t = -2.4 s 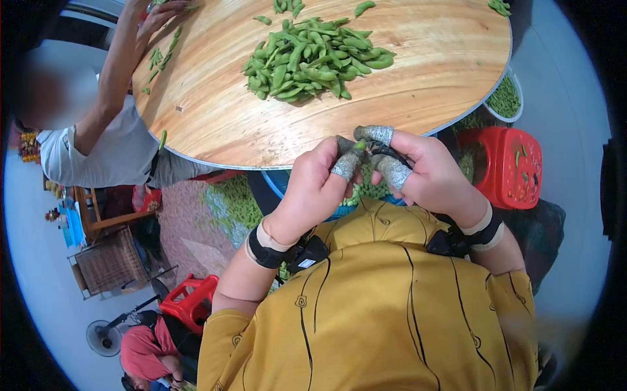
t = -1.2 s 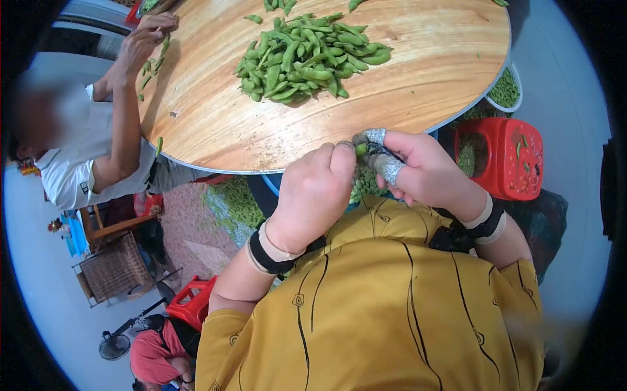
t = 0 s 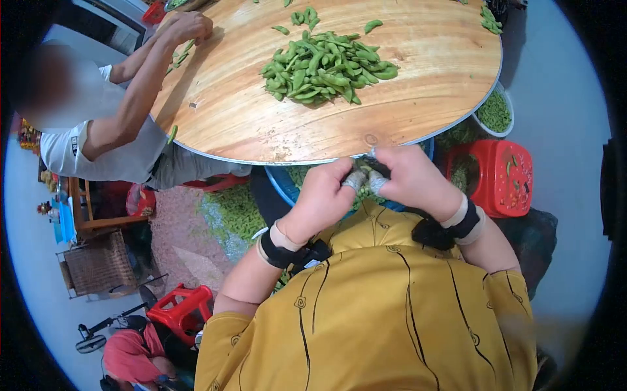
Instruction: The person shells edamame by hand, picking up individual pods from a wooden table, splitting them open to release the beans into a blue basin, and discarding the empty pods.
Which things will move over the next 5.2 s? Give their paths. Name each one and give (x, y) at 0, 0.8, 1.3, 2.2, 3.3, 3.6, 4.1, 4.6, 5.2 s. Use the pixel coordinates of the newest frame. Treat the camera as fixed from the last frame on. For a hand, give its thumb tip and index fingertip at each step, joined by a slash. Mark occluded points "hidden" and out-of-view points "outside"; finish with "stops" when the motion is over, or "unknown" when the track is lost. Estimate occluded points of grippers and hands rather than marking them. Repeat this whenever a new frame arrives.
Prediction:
green edamame pod: hidden hidden hidden hidden hidden hidden (378, 113) (357, 153) (359, 131)
left hand: (360, 176)/(359, 179) (309, 188)/(306, 177) (370, 144)/(376, 129) (372, 141)/(372, 143) (293, 197)/(290, 202) (264, 220)/(254, 218) (343, 152)/(344, 150) (292, 192)/(288, 205) (356, 142)/(361, 140)
right hand: (373, 181)/(373, 167) (383, 101)/(385, 94) (393, 127)/(386, 114) (401, 149)/(379, 135) (381, 126)/(379, 119) (374, 95)/(372, 85) (393, 116)/(390, 104) (371, 143)/(362, 133) (384, 153)/(367, 131)

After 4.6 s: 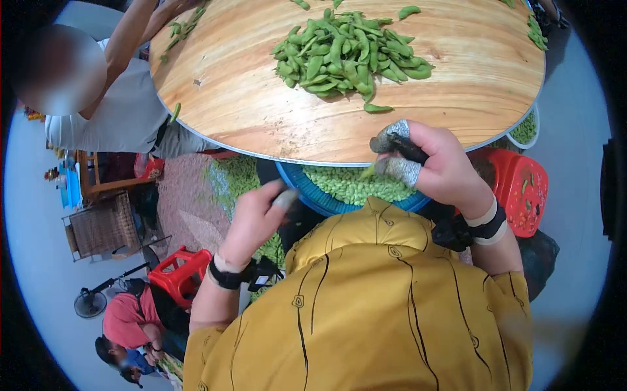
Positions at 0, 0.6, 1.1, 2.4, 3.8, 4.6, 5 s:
green edamame pod: (369, 171) (377, 143) (379, 144) hidden hidden hidden hidden
green edamame pod: (378, 109) (378, 109) (378, 109) (378, 109) (366, 147) (374, 165) (369, 159)
left hand: (294, 193)/(289, 204) (371, 156)/(377, 153) (364, 162)/(376, 154) (358, 181)/(366, 187) (354, 163)/(365, 152) (359, 168)/(372, 173) (356, 171)/(364, 169)
right hand: (388, 162)/(380, 148) (401, 174)/(386, 144) (401, 169)/(380, 135) (376, 194)/(381, 179) (387, 179)/(370, 144) (391, 179)/(370, 159) (396, 185)/(368, 154)

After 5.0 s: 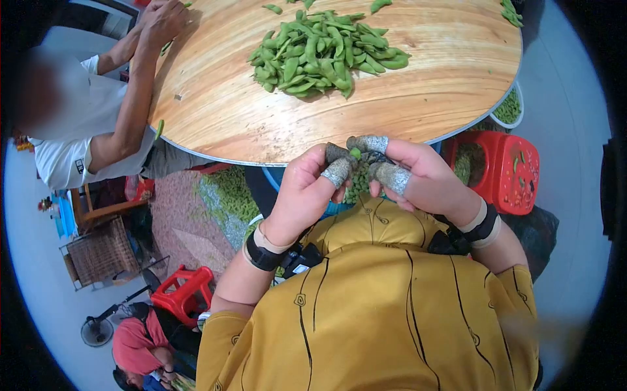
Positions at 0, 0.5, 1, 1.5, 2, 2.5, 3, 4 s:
green edamame pod: (355, 154) (357, 172) (367, 173) (351, 183) hidden hidden hidden hidden
left hand: (343, 167)/(351, 164) (344, 174)/(367, 170) (349, 169)/(371, 187) (333, 184)/(361, 201) (243, 207)/(232, 206) (344, 165)/(355, 183) (357, 168)/(361, 171) (356, 165)/(354, 156)
right hand: (385, 175)/(353, 148) (373, 185)/(352, 165) (381, 180)/(366, 173) (361, 186)/(358, 184) (351, 91)/(351, 73) (373, 160)/(360, 144) (382, 159)/(360, 134) (387, 150)/(367, 128)

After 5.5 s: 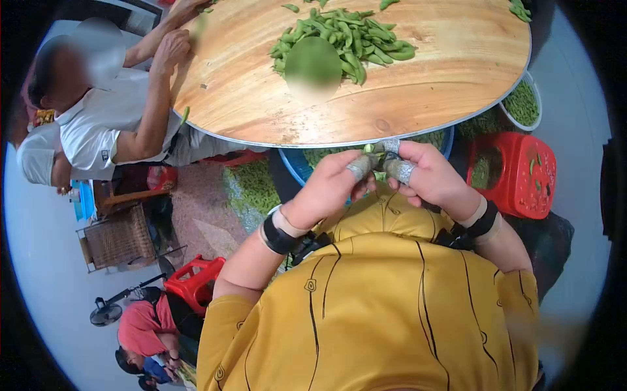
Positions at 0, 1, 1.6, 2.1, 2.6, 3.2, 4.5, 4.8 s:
green edamame pod: (368, 150) (383, 180) (389, 164) (335, 173) hidden hidden hidden hidden
green edamame pod: hidden hidden hidden hidden hidden (368, 90) (383, 122) (380, 132)
left hand: (366, 162)/(372, 175) (379, 183)/(388, 185) (359, 150)/(370, 140) (332, 170)/(335, 168) (314, 164)/(316, 157) (363, 105)/(374, 98) (363, 144)/(369, 124) (367, 148)/(380, 143)
right hand: (393, 167)/(378, 165) (389, 177)/(396, 166) (400, 158)/(395, 142) (401, 168)/(399, 157) (353, 60)/(360, 51) (395, 121)/(387, 103) (410, 143)/(382, 121) (405, 151)/(382, 135)

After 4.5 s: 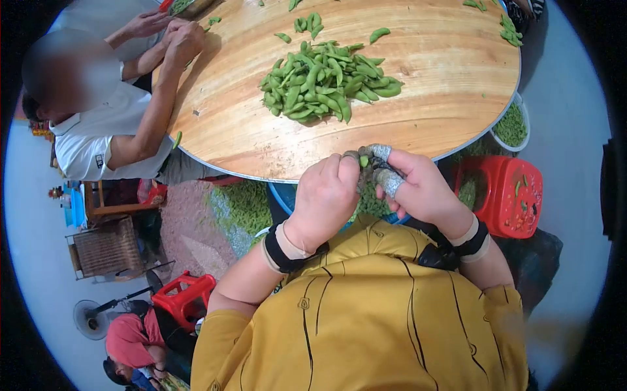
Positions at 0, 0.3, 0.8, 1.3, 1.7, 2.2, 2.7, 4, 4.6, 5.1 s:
green edamame pod: (364, 161) (361, 171) (369, 192) (337, 202) hidden hidden hidden hidden hidden hidden
green edamame pod: hidden hidden hidden hidden hidden (351, 161) (362, 193) (353, 209) hidden hidden
left hand: (345, 182)/(351, 163) (349, 186)/(362, 181) (352, 209)/(357, 197) (325, 211)/(327, 203) (253, 232)/(259, 219) (329, 179)/(338, 157) (353, 209)/(361, 200) (344, 207)/(354, 207) (352, 231)/(350, 233) (272, 218)/(262, 213)
right hand: (389, 183)/(364, 161) (385, 189)/(363, 174) (390, 180)/(391, 166) (366, 97)/(356, 84) (353, 104)/(356, 97) (352, 163)/(351, 166) (387, 218)/(363, 188) (368, 199)/(370, 182) (358, 217)/(368, 207) (362, 208)/(364, 197)

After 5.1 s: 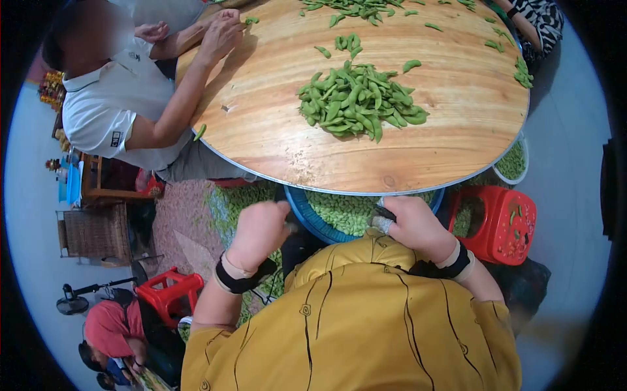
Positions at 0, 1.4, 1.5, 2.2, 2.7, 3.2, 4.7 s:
green edamame pod: hidden (377, 165) (377, 166) (383, 178) (377, 191) (381, 225) (384, 217)
left hand: (296, 222)/(285, 217) (369, 182)/(374, 174) (370, 183)/(375, 177) (365, 192)/(367, 185) (368, 194)/(380, 200) (367, 234)/(379, 241) (372, 224)/(377, 216)
right hand: (382, 220)/(385, 211) (399, 189)/(382, 164) (400, 189)/(382, 163) (397, 194)/(381, 181) (397, 210)/(384, 194) (388, 224)/(384, 210) (396, 219)/(400, 211)

